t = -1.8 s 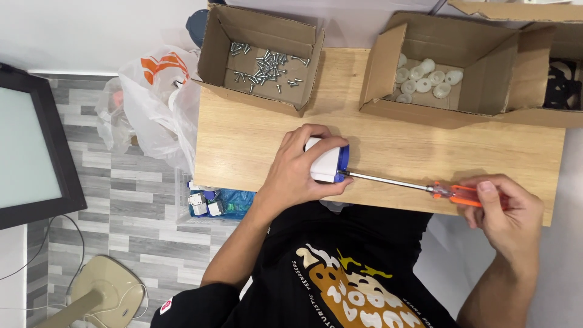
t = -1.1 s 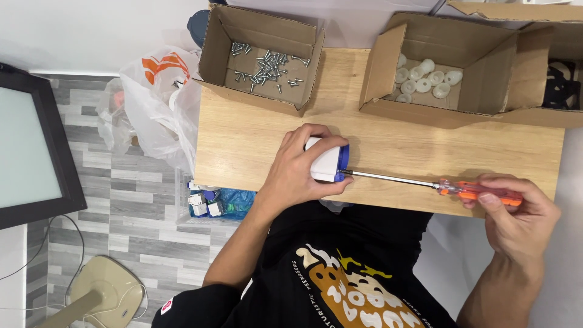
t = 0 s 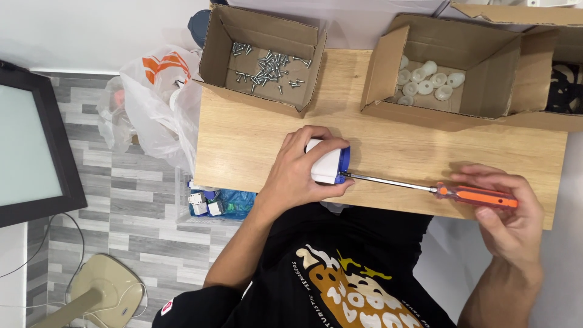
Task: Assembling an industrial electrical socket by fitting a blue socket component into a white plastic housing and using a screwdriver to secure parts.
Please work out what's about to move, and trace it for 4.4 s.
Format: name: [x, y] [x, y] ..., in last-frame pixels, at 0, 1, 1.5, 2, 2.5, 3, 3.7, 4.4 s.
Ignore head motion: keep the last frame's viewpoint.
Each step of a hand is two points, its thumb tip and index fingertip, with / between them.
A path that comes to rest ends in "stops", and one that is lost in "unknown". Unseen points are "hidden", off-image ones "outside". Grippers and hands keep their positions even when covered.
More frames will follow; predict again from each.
left hand: [352, 181]/[345, 144] [352, 183]/[345, 144] [352, 182]/[344, 145] [352, 183]/[344, 144] [352, 183]/[345, 144] [353, 181]/[343, 143] [353, 182]/[343, 143] [351, 193]/[328, 144]
right hand: [479, 210]/[481, 185] [482, 191]/[470, 189] [499, 198]/[468, 181] [464, 221]/[472, 208] [478, 201]/[460, 196] [478, 225]/[479, 201] [474, 218]/[479, 217] [459, 214]/[475, 204]

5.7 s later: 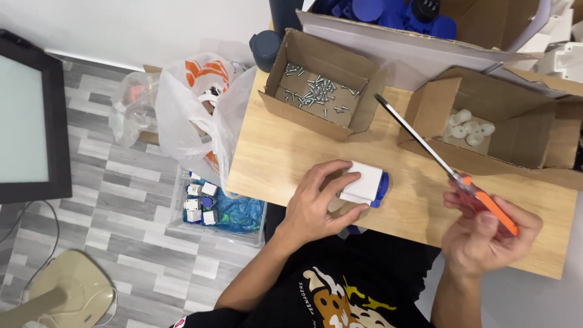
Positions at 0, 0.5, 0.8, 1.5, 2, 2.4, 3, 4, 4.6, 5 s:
orange-handled screwdriver: [455, 178] [458, 209] [433, 188] [429, 179] stops
white plastic housing: [362, 183] [364, 183] [363, 185] [364, 188] [325, 172] stops
blue socket with flip lid: [382, 189] [385, 191] [387, 192] [389, 195] [401, 202] [407, 209] [416, 216] [423, 225] [430, 216] [420, 208]
black rubber gasket: hidden hidden hidden hidden [397, 201] [405, 209] [418, 217] outside hidden hidden
left hand: [367, 205]/[357, 175] [380, 218]/[370, 169] [378, 211]/[371, 170] [371, 211]/[374, 172] [347, 194]/[335, 157] [384, 235]/[380, 226] [410, 233]/[407, 232] outside outside [297, 223]/[274, 215]
right hand: [488, 215]/[501, 203] [484, 236]/[504, 230] [450, 209]/[461, 202] [375, 210]/[393, 172] [387, 222]/[406, 186] [395, 236]/[417, 188] [402, 240]/[417, 197] [406, 229]/[423, 194] [417, 232]/[439, 196] [404, 232]/[425, 190]

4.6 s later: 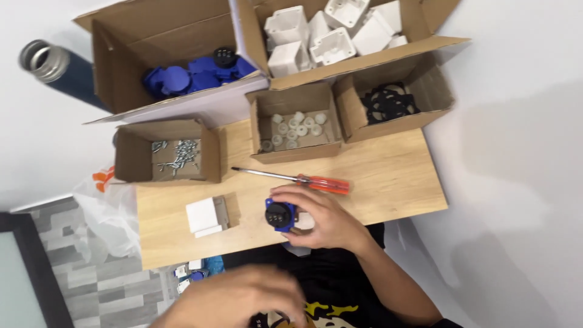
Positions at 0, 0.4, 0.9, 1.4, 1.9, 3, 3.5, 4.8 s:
orange-handled screwdriver: [299, 179] [299, 179] [299, 179] [299, 179] [299, 179] [299, 179] [299, 179] [371, 236]
blue socket with flip lid: [281, 215] [275, 211] [277, 211] [278, 212] [279, 213] [279, 215] [257, 268] [257, 203]
left hand: outside [241, 265]/[222, 267] [221, 245]/[230, 239] [225, 248]/[233, 238] [227, 251]/[234, 246] [224, 251]/[236, 252] [238, 282]/[248, 232] [267, 213]/[255, 187]
right hand: [282, 232]/[273, 197] [277, 237]/[267, 196] [278, 237]/[275, 194] [276, 240]/[274, 197] [277, 238]/[275, 194] [279, 240]/[275, 197] [261, 291]/[244, 251] [391, 249]/[393, 234]

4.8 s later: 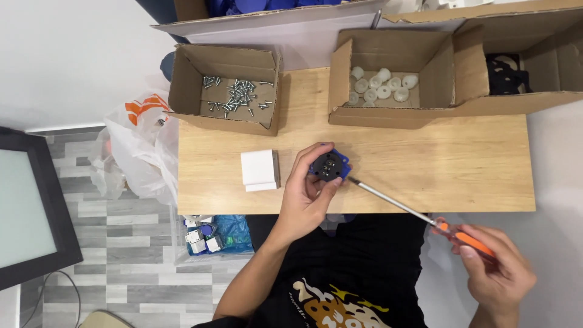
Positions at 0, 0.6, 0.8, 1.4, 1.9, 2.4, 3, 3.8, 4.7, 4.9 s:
orange-handled screwdriver: [437, 226] [418, 219] [416, 219] [405, 226] [400, 229] [397, 234] [389, 247] [401, 238] [394, 244] [387, 243]
blue socket with flip lid: [330, 166] [330, 167] [329, 168] [331, 171] [332, 172] stops
left hand: [338, 179]/[332, 147] [335, 183]/[332, 153] [332, 183]/[332, 154] [332, 183]/[335, 161] [331, 186]/[337, 161] [333, 186]/[337, 160] [323, 193]/[340, 172] [335, 188]/[341, 159] [328, 191]/[344, 166] [333, 190]/[343, 164]
right hand: [464, 244]/[467, 229] [445, 237]/[447, 221] [445, 237]/[444, 220] [440, 227]/[409, 231] [420, 240]/[408, 224] [398, 251]/[404, 233] [401, 253]/[386, 263] [404, 256]/[402, 235] [405, 256]/[387, 247] [399, 252]/[382, 259]

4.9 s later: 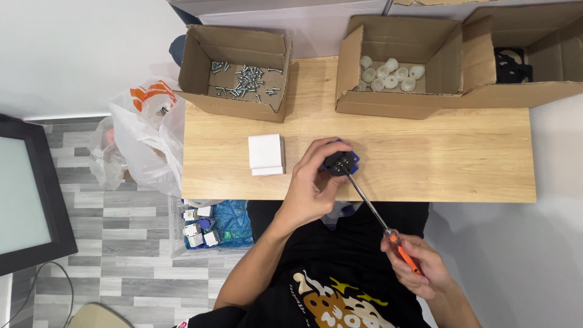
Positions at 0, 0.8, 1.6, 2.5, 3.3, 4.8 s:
orange-handled screwdriver: [389, 233] [409, 227] [400, 230] [401, 227] [388, 159] [372, 138]
blue socket with flip lid: [341, 161] [338, 160] [338, 163] [339, 162] [288, 223] outside
left hand: [339, 177]/[351, 150] [344, 171]/[346, 146] [339, 176]/[349, 153] [337, 175]/[350, 149] [301, 242]/[288, 202] unknown
right hand: [401, 243]/[384, 250] [411, 243]/[411, 226] [410, 246]/[397, 231] [413, 239]/[392, 233] [391, 174]/[397, 157] [368, 49]/outside

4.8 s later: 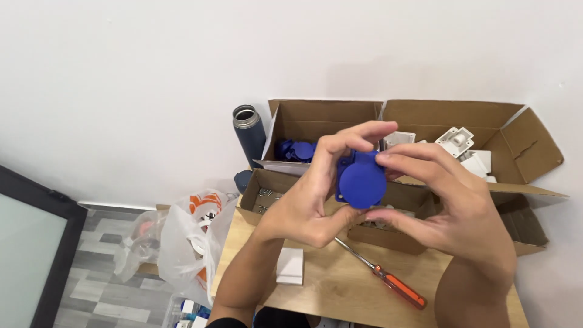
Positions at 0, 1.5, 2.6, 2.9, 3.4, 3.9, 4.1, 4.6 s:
blue socket with flip lid: [361, 180] [374, 180] [340, 181] [337, 183] [337, 187] [337, 190] [339, 188] [354, 177]
left hand: [366, 201]/[369, 152] [375, 212]/[369, 148] [337, 158]/[329, 146] [332, 149]/[327, 136] [325, 141]/[326, 125] [327, 142]/[326, 127] [326, 140]/[327, 127] [347, 183]/[344, 132]
right hand: [369, 217]/[385, 161] [370, 192]/[390, 150] [346, 213]/[369, 151] [347, 218]/[369, 153] [342, 223]/[346, 188] [342, 229]/[348, 202] [348, 230]/[358, 196] [356, 209]/[384, 164]

